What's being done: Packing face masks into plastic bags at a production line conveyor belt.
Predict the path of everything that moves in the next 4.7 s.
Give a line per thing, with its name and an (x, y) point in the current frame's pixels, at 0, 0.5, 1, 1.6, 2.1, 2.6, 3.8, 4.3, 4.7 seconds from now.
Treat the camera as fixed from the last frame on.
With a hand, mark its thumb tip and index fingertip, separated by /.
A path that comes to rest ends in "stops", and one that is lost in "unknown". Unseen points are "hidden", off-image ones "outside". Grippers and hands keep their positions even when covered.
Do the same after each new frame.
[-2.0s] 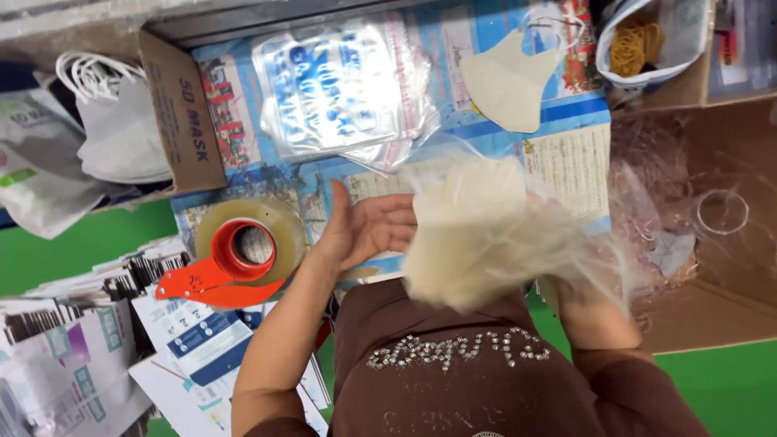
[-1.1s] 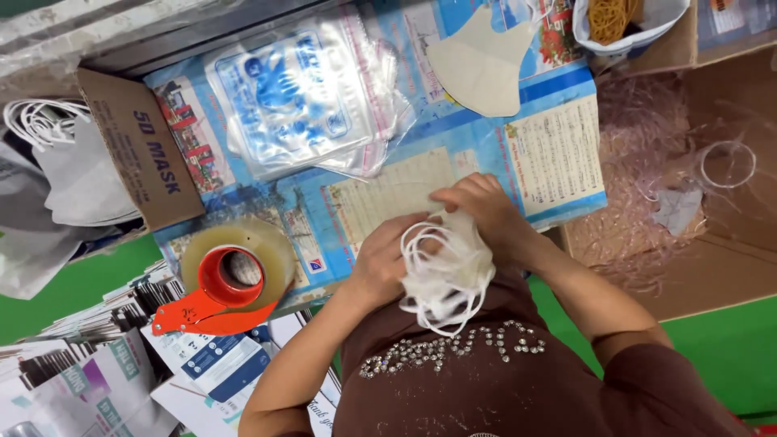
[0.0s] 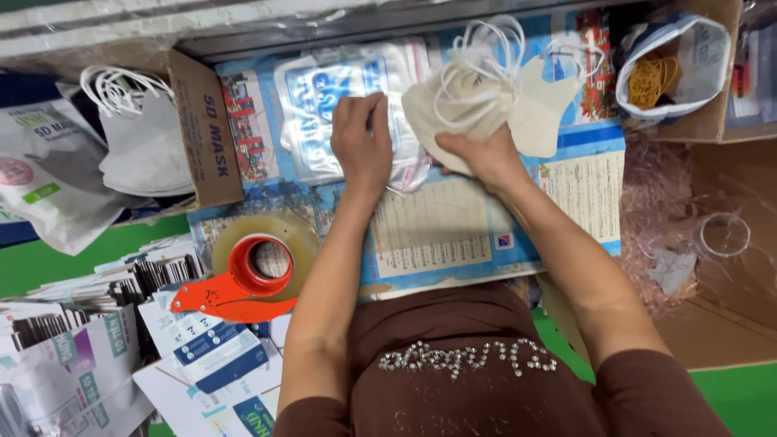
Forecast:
stack of cream face masks: (461, 103) (483, 189) (461, 259) (469, 264) (500, 293) (514, 255) (503, 288) (313, 96) outside
clear plastic bag: (338, 109) (433, 220) (445, 262) (461, 248) (477, 264) (479, 241) (487, 279) (327, 77) outside
left hand: (386, 107)/(383, 100) (437, 220)/(435, 200) (475, 285)/(479, 240) (456, 240)/(451, 227) (470, 244)/(463, 181) (449, 230)/(457, 201) (417, 270)/(426, 266) (330, 107)/(319, 89) (483, 197)/(488, 179)
right hand: (440, 138)/(443, 115) (465, 214)/(457, 196) (475, 275)/(467, 248) (537, 209)/(540, 206) (474, 204)/(474, 176) unknown

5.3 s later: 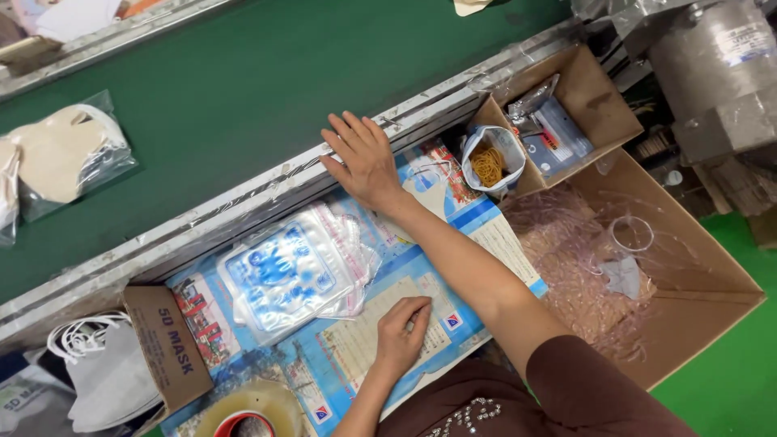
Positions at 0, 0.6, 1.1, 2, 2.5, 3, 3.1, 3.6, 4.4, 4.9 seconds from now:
stack of cream face masks: (471, 6) (471, 6) (471, 6) (405, 197) (372, 292) (511, 274) (439, 333) (390, 346) (408, 352) (400, 311)
left hand: (427, 308)/(427, 301) (429, 311)/(429, 303) (427, 310)/(428, 302) (433, 312)/(435, 304) (373, 324)/(363, 309) (315, 367)/(362, 334) (301, 354)/(363, 328) (391, 345)/(373, 312) (407, 350)/(396, 320) (361, 320)/(355, 302)

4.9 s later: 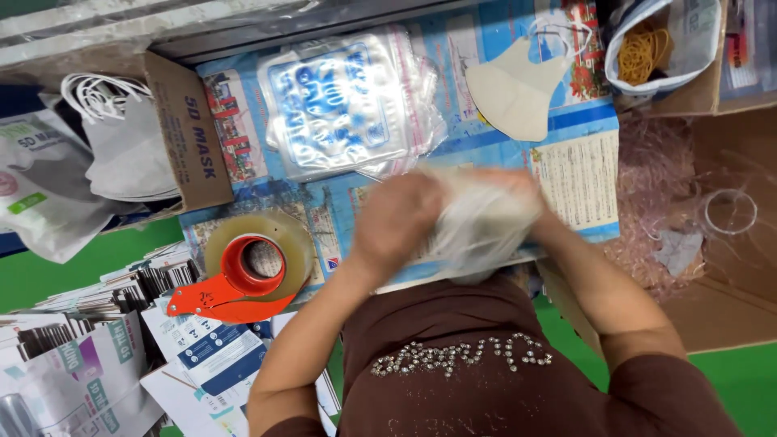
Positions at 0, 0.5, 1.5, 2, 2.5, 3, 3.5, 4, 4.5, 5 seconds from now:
stack of cream face masks: (483, 221) (453, 92) (462, 246) (464, 253) (440, 239) (437, 265) (446, 281) (490, 252) (530, 289) (489, 296)
clear plastic bag: (334, 103) (326, 111) (452, 257) (467, 243) (441, 225) (433, 242) (440, 260) (482, 234) (518, 266) (481, 291)
left hand: (430, 208)/(433, 187) (375, 104)/(372, 99) (471, 266)/(462, 225) (451, 236)/(449, 224) (422, 218)/(419, 205) (432, 228)/(428, 204) (439, 240)/(419, 177) (439, 210)/(458, 195) (456, 239)/(479, 216) (400, 268)/(415, 272)
right hand: (470, 198)/(459, 170) (434, 133)/(438, 100) (482, 251)/(471, 236) (476, 227)/(474, 218) (486, 218)/(497, 197) (452, 214)/(450, 201) (440, 186)/(432, 170) (729, 223)/(719, 233) (534, 245)/(524, 221) (530, 260)/(513, 253)

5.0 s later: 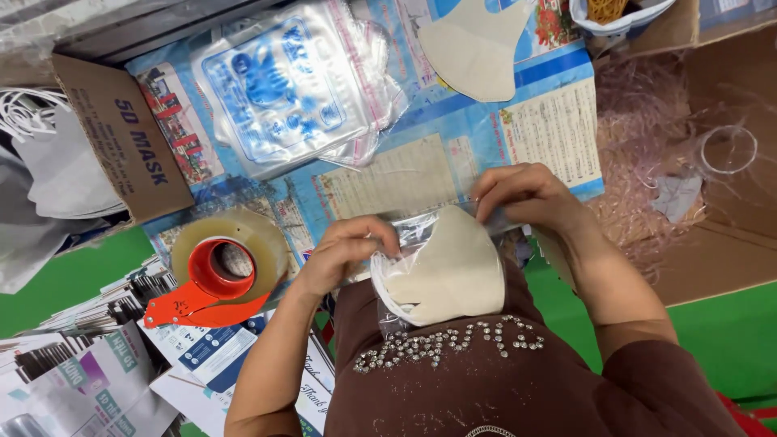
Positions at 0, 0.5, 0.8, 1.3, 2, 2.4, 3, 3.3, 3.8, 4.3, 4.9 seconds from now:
stack of cream face masks: (444, 269) (422, 215) outside outside outside outside hidden hidden hidden hidden hidden
clear plastic bag: (437, 265) (412, 213) outside outside outside outside hidden hidden hidden hidden hidden
stack of cream face masks: hidden hidden hidden hidden hidden hidden (379, 170) (420, 194) (412, 172) (427, 205) (433, 217)
left hand: (374, 246)/(390, 250) (367, 190)/(361, 185) (228, 22)/outside (473, 175)/(477, 167) (482, 183)/(487, 174) (481, 180)/(485, 170) (390, 194)/(369, 156) (363, 237)/(385, 178) (401, 221)/(403, 184) (420, 212)/(422, 189) (432, 203)/(422, 163)
right hand: (508, 224)/(489, 219) (540, 125)/(544, 102) (485, 157)/(480, 139) outside outside outside (434, 195)/(421, 108) (411, 188)/(403, 144) (434, 206)/(435, 160) (430, 194)/(428, 158) (419, 217)/(411, 194)

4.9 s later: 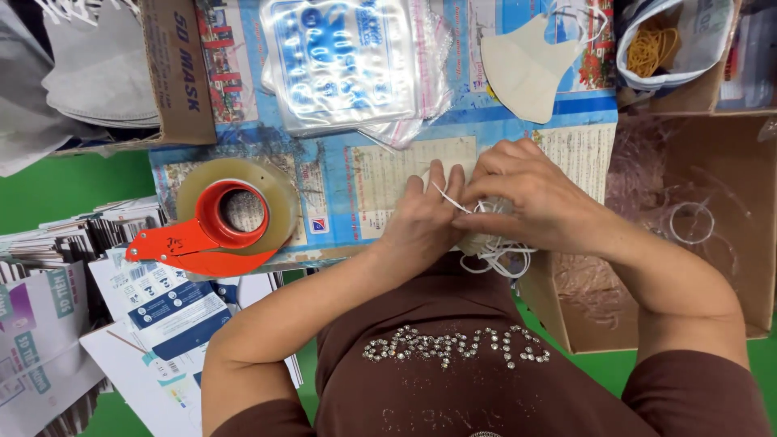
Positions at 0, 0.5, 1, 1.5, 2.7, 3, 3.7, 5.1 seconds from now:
stack of cream face masks: (486, 233) (485, 229) (499, 219) (514, 227) (690, 85) (520, 174) (483, 230) (506, 149)
clear plastic bag: (340, 61) (340, 61) (340, 61) (340, 61) (340, 61) (340, 61) (340, 61) (425, 177)
single cream face mask: (527, 68) (527, 68) (527, 68) (527, 68) (532, 115) hidden hidden hidden
single cream face mask: hidden hidden (512, 209) (710, 54) (751, 73) stops
left hand: (465, 220)/(467, 179) (451, 198)/(457, 175) (464, 227)/(477, 204) (476, 250)/(491, 233) (543, 123)/(558, 96) (479, 202)/(487, 156) (465, 225)/(482, 190) (440, 165)/(436, 137)
right hand: (467, 231)/(465, 206) (478, 232)/(476, 219) (543, 182)/(537, 178) outside (557, 137)/(617, 90) (509, 189)/(527, 142) (471, 214)/(479, 171) (459, 173)/(455, 153)

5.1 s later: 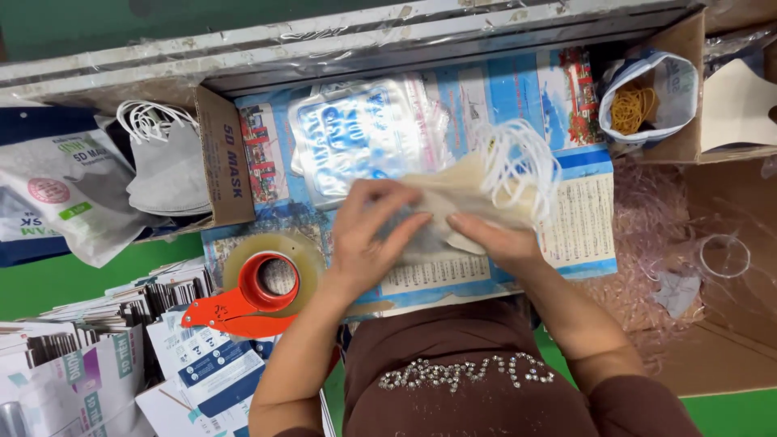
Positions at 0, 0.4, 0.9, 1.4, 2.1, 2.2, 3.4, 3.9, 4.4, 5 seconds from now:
stack of cream face masks: (483, 197) (466, 284) (454, 259) (452, 268) (462, 274) (462, 278) (486, 292) (480, 324) (475, 264) (489, 227)
clear plastic bag: (425, 225) (442, 293) (451, 265) (457, 261) (456, 255) (456, 258) (480, 270) (472, 318) (470, 256) (479, 228)
left hand: (428, 214)/(422, 192) (484, 285)/(468, 260) (465, 265)/(454, 247) (458, 261)/(450, 250) (454, 261)/(452, 205) (455, 263)/(447, 198) (453, 270)/(461, 240) (409, 280)/(425, 287) (428, 263)/(419, 260) (445, 241)/(440, 227)
right hand: (457, 219)/(453, 201) (456, 291)/(447, 264) (465, 267)/(460, 253) (470, 257)/(470, 249) (469, 217)/(470, 195) (459, 211)/(459, 187) (541, 227)/(526, 222) (540, 262)/(537, 270) (534, 227)/(539, 213) (508, 230)/(522, 213)

